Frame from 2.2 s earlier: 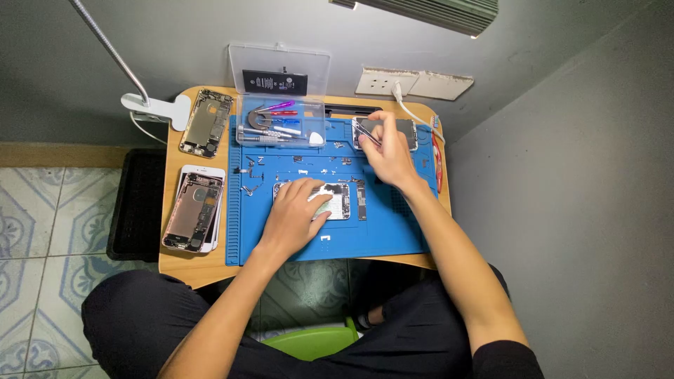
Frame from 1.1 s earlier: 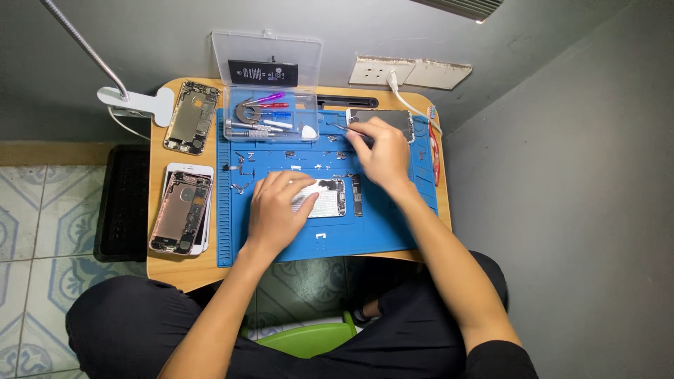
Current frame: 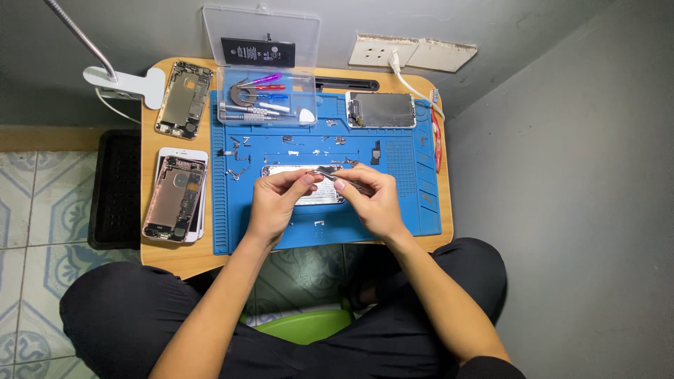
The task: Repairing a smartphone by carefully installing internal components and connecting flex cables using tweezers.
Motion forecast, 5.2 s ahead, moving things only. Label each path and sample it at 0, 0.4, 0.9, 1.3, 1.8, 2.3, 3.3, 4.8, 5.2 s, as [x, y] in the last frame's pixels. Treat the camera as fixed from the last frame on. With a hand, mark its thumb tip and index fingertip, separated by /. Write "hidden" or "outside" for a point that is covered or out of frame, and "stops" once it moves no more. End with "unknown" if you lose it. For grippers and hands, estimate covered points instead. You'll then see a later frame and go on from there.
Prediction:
silver phone back housing: [314, 188] [314, 188] [314, 188] [317, 185] [320, 184] [320, 174] [306, 239] [312, 243] [313, 240]
curved metal tweezers: [339, 180] [344, 183] [345, 177] [349, 179] [367, 178] [362, 172] [349, 183] [343, 193] [339, 211]
left hand: [314, 176]/[315, 168] [314, 177]/[316, 170] [327, 192]/[322, 165] [317, 204]/[318, 176] [320, 198]/[320, 176] [328, 190]/[311, 169] [299, 197]/[307, 183] [305, 202]/[310, 191] [308, 198]/[314, 184]
right hand: [335, 183]/[330, 176] [339, 183]/[335, 177] [345, 179]/[339, 175] [349, 180]/[344, 175] [361, 174]/[356, 169] [361, 172]/[355, 170] [350, 185]/[346, 180] [344, 191]/[338, 192] [356, 213]/[348, 214]

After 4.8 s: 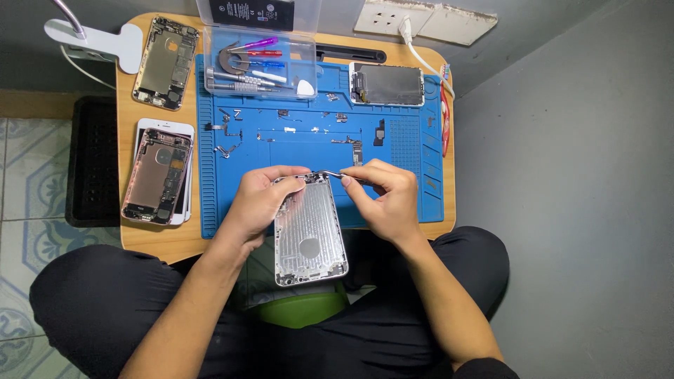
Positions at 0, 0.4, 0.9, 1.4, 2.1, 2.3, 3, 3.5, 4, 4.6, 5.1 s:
curved metal tweezers: [344, 177] [341, 199] [343, 195] [345, 171] [339, 177] [340, 177] [340, 180] stops
left hand: [301, 185]/[307, 173] [305, 181]/[312, 166] [298, 174]/[307, 156] [292, 173]/[291, 149] [304, 176]/[309, 161] [310, 177]/[312, 165] [307, 179]/[309, 173] stops
right hand: [346, 175]/[339, 176] [360, 202]/[351, 202] [355, 194]/[345, 196] [346, 173]/[343, 168] [336, 179]/[333, 173] [337, 178]/[332, 173] [337, 179]/[333, 174] [337, 180]/[333, 176] [338, 179]/[334, 177] [343, 177]/[339, 176] [344, 178]/[340, 177]

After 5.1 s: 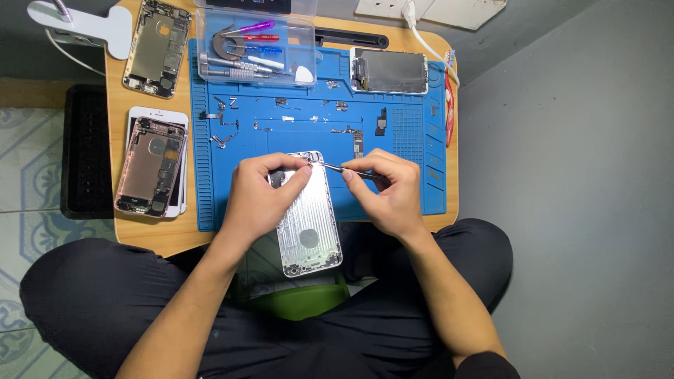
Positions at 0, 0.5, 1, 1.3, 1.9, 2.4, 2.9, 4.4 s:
silver phone back housing: [305, 216] [307, 214] [308, 212] [304, 221] [301, 223] [300, 226] [241, 180] [264, 204]
curved metal tweezers: [345, 171] [346, 163] [346, 161] [337, 167] [329, 169] [330, 170] [342, 159] [318, 151]
left hand: [307, 173]/[310, 166] [299, 180]/[305, 149] [285, 174]/[291, 155] [279, 182]/[292, 162] [284, 181]/[296, 163] [289, 182]/[301, 162] [217, 139]/[217, 109] [253, 157]/[255, 133]
right hand: [345, 169]/[341, 168] [348, 162]/[343, 162] [352, 162]/[346, 160] [340, 167]/[334, 165] [336, 169]/[326, 171] [338, 169]/[329, 173] [344, 164]/[343, 158] [327, 153]/[317, 150]

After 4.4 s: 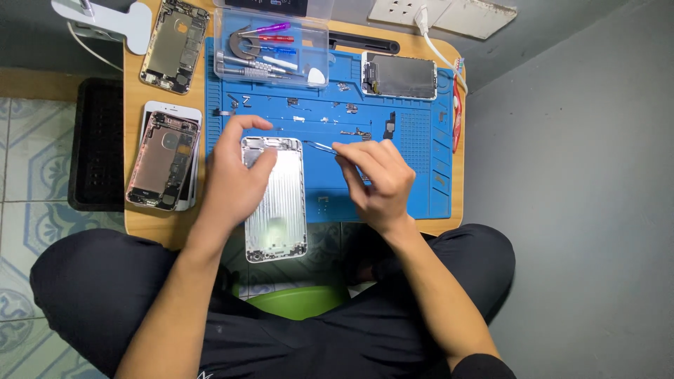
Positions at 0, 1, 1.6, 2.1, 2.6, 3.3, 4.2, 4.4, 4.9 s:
silver phone back housing: [275, 200] [289, 211] [289, 211] [290, 213] [290, 215] [289, 220] stops
curved metal tweezers: [331, 149] [326, 164] [329, 165] [330, 166] [331, 166] [331, 171] stops
left hand: [267, 154]/[269, 130] [296, 158]/[297, 153] [296, 159]/[299, 154] [297, 161]/[300, 156] [301, 166]/[302, 160] [305, 169]/[305, 166] [305, 170]/[306, 167] stops
right hand: [340, 153]/[330, 149] [338, 164]/[329, 162] [340, 166]/[331, 162] [341, 167]/[334, 164] [342, 167]/[333, 166] [343, 171]/[335, 172] [344, 170]/[336, 169] [342, 173]/[334, 174] [343, 174]/[337, 177]

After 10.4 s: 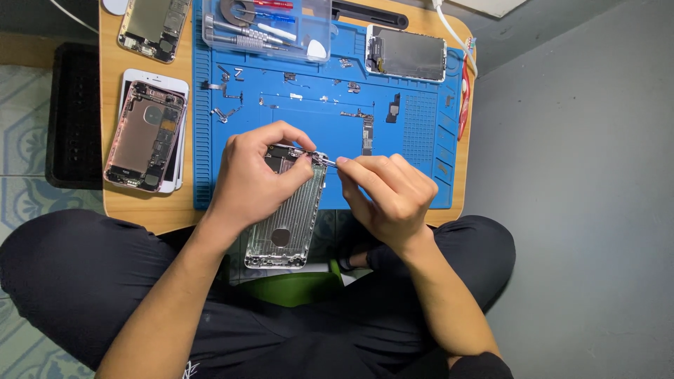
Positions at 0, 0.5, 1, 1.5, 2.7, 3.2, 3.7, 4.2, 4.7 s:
silver phone back housing: [286, 210] [287, 212] [286, 212] [287, 211] [293, 202] [314, 198] [315, 202] [309, 211] [309, 213]
curved metal tweezers: [333, 162] [336, 158] [335, 157] [338, 156] [354, 144] [350, 144] [345, 151] stops
left hand: [306, 163]/[313, 152] [302, 150]/[317, 142] [309, 152]/[316, 142] [313, 150]/[318, 142] [293, 144]/[306, 127] [294, 152]/[303, 129] [296, 153]/[312, 140] [309, 145]/[317, 142] [312, 146]/[321, 147]
right hand: [342, 167]/[338, 165] [351, 159]/[342, 162] [350, 159]/[340, 160] [347, 156]/[339, 157] [360, 146]/[354, 142] [352, 147]/[348, 142] [347, 150]/[342, 145] [343, 156]/[338, 151] [344, 157]/[338, 150]

